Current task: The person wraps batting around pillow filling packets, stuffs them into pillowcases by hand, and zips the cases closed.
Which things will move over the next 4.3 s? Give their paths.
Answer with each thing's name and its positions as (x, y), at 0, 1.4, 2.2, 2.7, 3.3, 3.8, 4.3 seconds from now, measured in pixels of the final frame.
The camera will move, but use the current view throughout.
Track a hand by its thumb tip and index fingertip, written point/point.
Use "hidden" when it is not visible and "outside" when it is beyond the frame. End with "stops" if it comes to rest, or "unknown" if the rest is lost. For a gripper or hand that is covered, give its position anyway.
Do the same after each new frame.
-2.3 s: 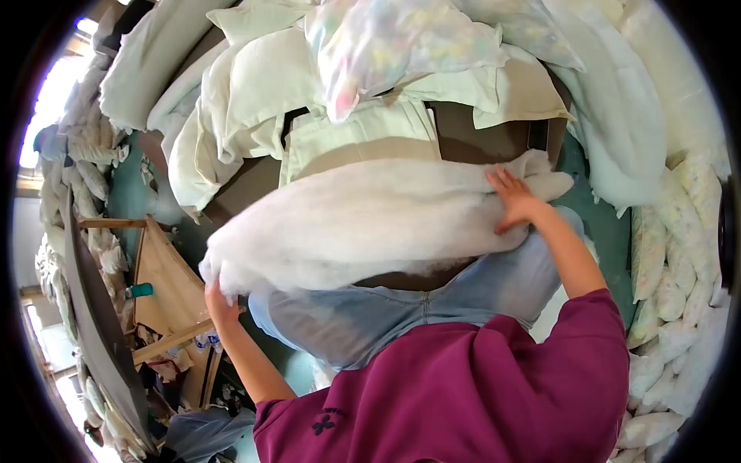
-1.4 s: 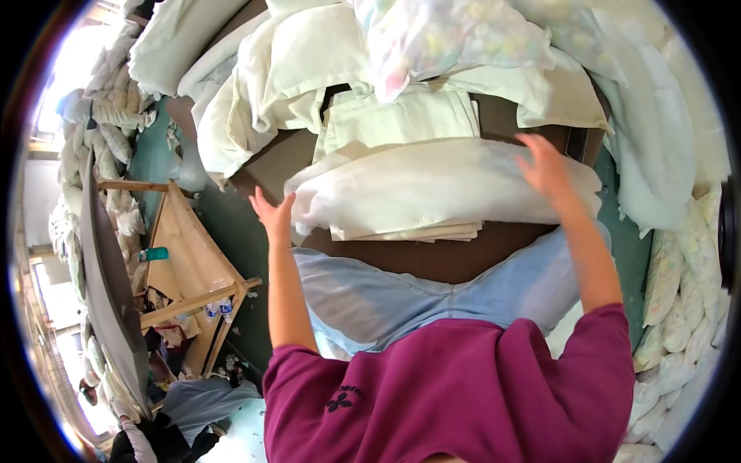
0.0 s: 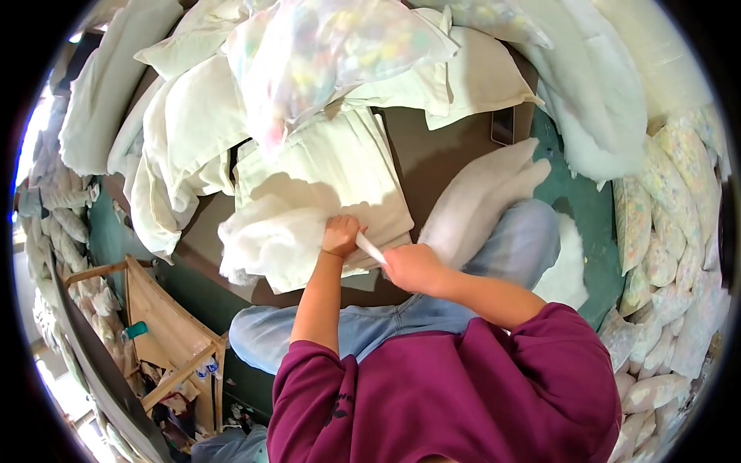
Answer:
large white batting sheet: (475, 203) (502, 139) stops
thin white batting piece: (276, 240) (272, 294) (300, 364) (323, 369) (325, 300) (287, 361) (305, 261)
left hand: (363, 226)/(354, 227) (286, 234)/(320, 197) (352, 278)/(338, 256) (335, 293)/(318, 291) (205, 300)/(198, 301) (231, 330)/(225, 332) (321, 339)/(323, 335)
right hand: (389, 268)/(394, 268) (370, 245)/(360, 207) (368, 241)/(363, 210) (400, 269)/(390, 234) (506, 172)/(492, 139) (594, 134)/(589, 117) (236, 199)/(232, 179)

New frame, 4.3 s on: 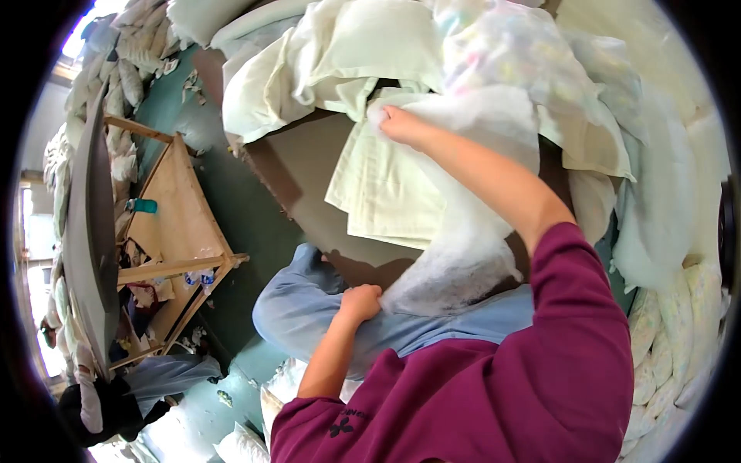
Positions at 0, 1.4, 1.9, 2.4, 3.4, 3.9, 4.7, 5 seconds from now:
thin white batting piece: (475, 203) (442, 199) (441, 188) (445, 178) (433, 118) stops
multicolored foam filling packet: (509, 58) (509, 58) (509, 58) (509, 58) (514, 215) (471, 224) (449, 199) (447, 198)
left hand: (377, 299)/(380, 296) (358, 223)/(355, 215) (392, 263)/(385, 279) (438, 244)/(437, 226) (378, 174)/(375, 159) (434, 201)/(423, 182) (439, 193)/(421, 162) (432, 179)/(414, 150)
right hand: (384, 123)/(383, 106) (507, 278)/(512, 275) (481, 88)/(491, 68) (531, 120)/(517, 121) (595, 224)/(594, 209) (515, 229)/(518, 210) (462, 191)/(469, 162) (459, 149)/(459, 144)

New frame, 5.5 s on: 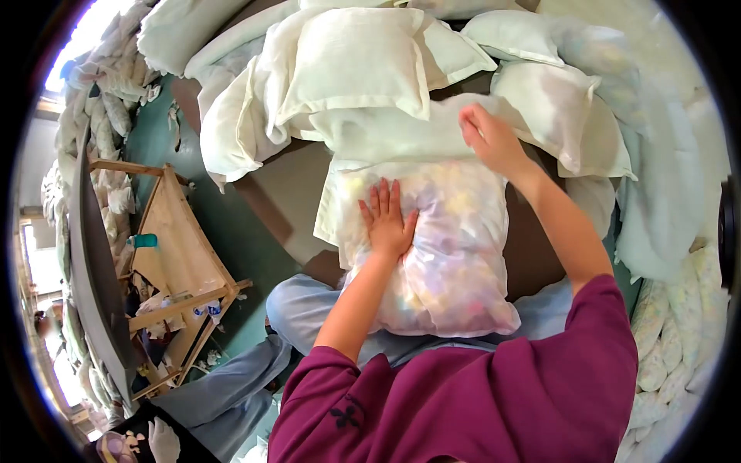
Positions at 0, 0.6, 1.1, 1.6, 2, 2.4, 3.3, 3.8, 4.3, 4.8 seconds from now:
thin white batting piece: (405, 133) (403, 134) (457, 206) (426, 240) (421, 244) (403, 244) (464, 234) (457, 236) (443, 240) (434, 250)
multicolored foam filling packet: (431, 243) (429, 264) (451, 288) (451, 288) (424, 272) (403, 289) (459, 257) (459, 265) (444, 259) (431, 279)
left hand: (415, 212)/(394, 182) (449, 257)/(436, 224) (425, 204)/(447, 166) (350, 292)/(358, 280) (373, 311)/(373, 301) (351, 318)/(353, 308) (454, 262)/(419, 198) (435, 239)/(408, 202) (405, 236)/(375, 209) (399, 253)/(382, 224)
right hand: (464, 127)/(464, 122) (451, 132)/(446, 123) (495, 275)/(480, 271) (498, 283)/(487, 270) (492, 315)/(489, 310) (418, 289)/(420, 246) (425, 285)/(421, 256) (494, 258)/(482, 244) (505, 173)/(482, 181) (493, 237)/(488, 210)

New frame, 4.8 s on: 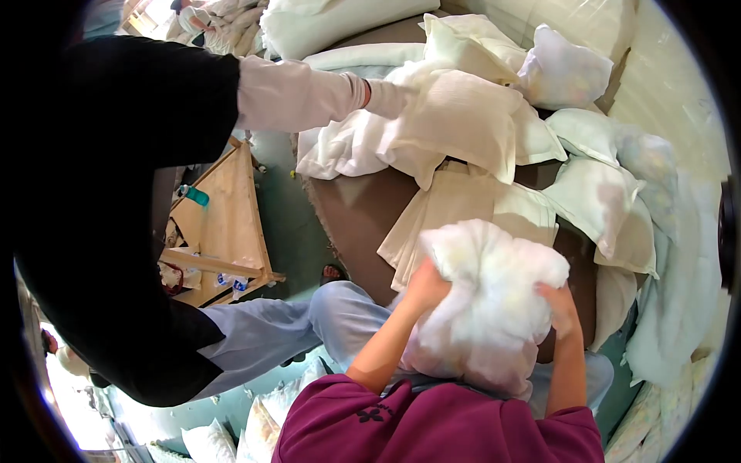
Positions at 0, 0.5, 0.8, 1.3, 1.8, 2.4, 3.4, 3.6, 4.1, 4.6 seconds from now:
thin white batting piece: (486, 289) (492, 305) (504, 305) (505, 305) (599, 306) (543, 315) (502, 243) (491, 251) (489, 237) (507, 237)
multicolored foam filling packet: (486, 303) (492, 323) (499, 325) (501, 327) (589, 304) (570, 305) (523, 228) (511, 230) (507, 225) (523, 223)
cream zippered pillowcase: (475, 203) (475, 203) (475, 203) (475, 203) (475, 203) (496, 243) (461, 212) (447, 214) (443, 220) (445, 206)
left hand: (466, 277)/(458, 251) (479, 319)/(478, 304) (500, 315)/(499, 311) (497, 334)/(505, 308) (488, 369)/(502, 351) (493, 271)/(487, 258) (468, 224)/(470, 224) (454, 239)/(453, 240) (461, 231)/(462, 232) (475, 221)/(472, 222)
right hand: (538, 285)/(538, 266) (509, 308)/(524, 280) (502, 309)/(529, 288) (513, 303)/(532, 283) (635, 301)/(649, 284) (556, 321)/(554, 305) (504, 242)/(495, 211) (493, 246)/(481, 221) (505, 230)/(491, 206) (472, 237)/(469, 218)

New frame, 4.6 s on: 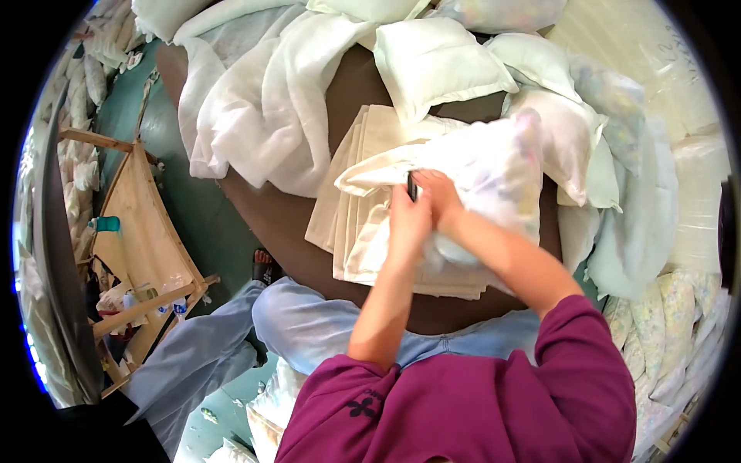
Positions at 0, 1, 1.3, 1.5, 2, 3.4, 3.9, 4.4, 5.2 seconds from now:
thin white batting piece: (463, 197) (480, 241) (476, 254) (475, 277) (479, 255) (569, 268) (525, 269) (575, 248) (525, 242)
multicolored foam filling packet: (486, 185) (513, 230) (500, 227) (509, 240) (510, 229) (506, 248) (574, 262) (533, 220) (600, 283)
cream zippered pillowcase: (388, 197) (417, 187) (421, 186) (428, 182) (433, 203) (533, 319) (534, 315) (531, 309) (528, 300)
left hand: (423, 191)/(418, 190) (441, 228)/(435, 227) (439, 216)/(431, 213) (432, 211)/(425, 207) (458, 236)/(453, 222) (425, 287)/(427, 257) (531, 366)/(548, 349) (505, 274)/(495, 260) (510, 274)/(506, 265)
right hand: (419, 205)/(411, 181) (434, 230)/(433, 213) (471, 206)/(464, 172) (442, 267)/(462, 187) (459, 193)/(463, 161) (549, 301)/(547, 296) (608, 251)/(614, 213) (615, 193)/(615, 164) (631, 310)/(628, 306)

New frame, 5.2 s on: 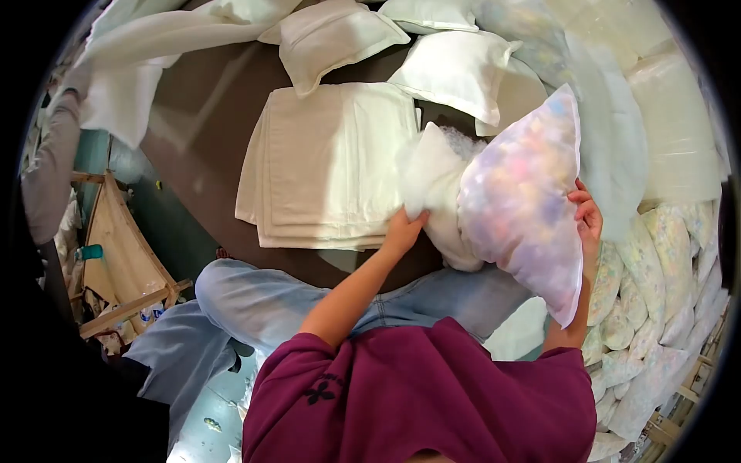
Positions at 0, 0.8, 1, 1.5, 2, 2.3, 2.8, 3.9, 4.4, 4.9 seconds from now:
thin white batting piece: (428, 174) (388, 229) (419, 207) (417, 253) (407, 249) (419, 238) (397, 163) (475, 170) (491, 175) (489, 188)
multicolored foam filling packet: (527, 197) (482, 216) (451, 203) (459, 234) (437, 245) (451, 231) (431, 194) (479, 179) (493, 185) (500, 194)
cream zippered pillowcase: (454, 237) (414, 188) (398, 170) (398, 170) (398, 170) (398, 170) (398, 170) (435, 219) (440, 207) (423, 180)
left hand: (426, 212)/(423, 205) (358, 202)/(359, 186) (434, 277)/(401, 217) (447, 310)/(428, 256) (417, 303)/(386, 254) (379, 284)/(400, 290) (425, 208)/(420, 188) (420, 224)/(427, 206) (442, 219)/(449, 214) (470, 208)/(481, 198)
right hand: (579, 220)/(578, 219) (489, 261)/(477, 235) (444, 343)/(417, 320) (449, 162)/(441, 167) (474, 212)/(459, 156) (477, 160)/(467, 107) (429, 153)/(436, 130) (522, 145)/(521, 134) (529, 164)/(529, 151) (518, 201)/(520, 179)

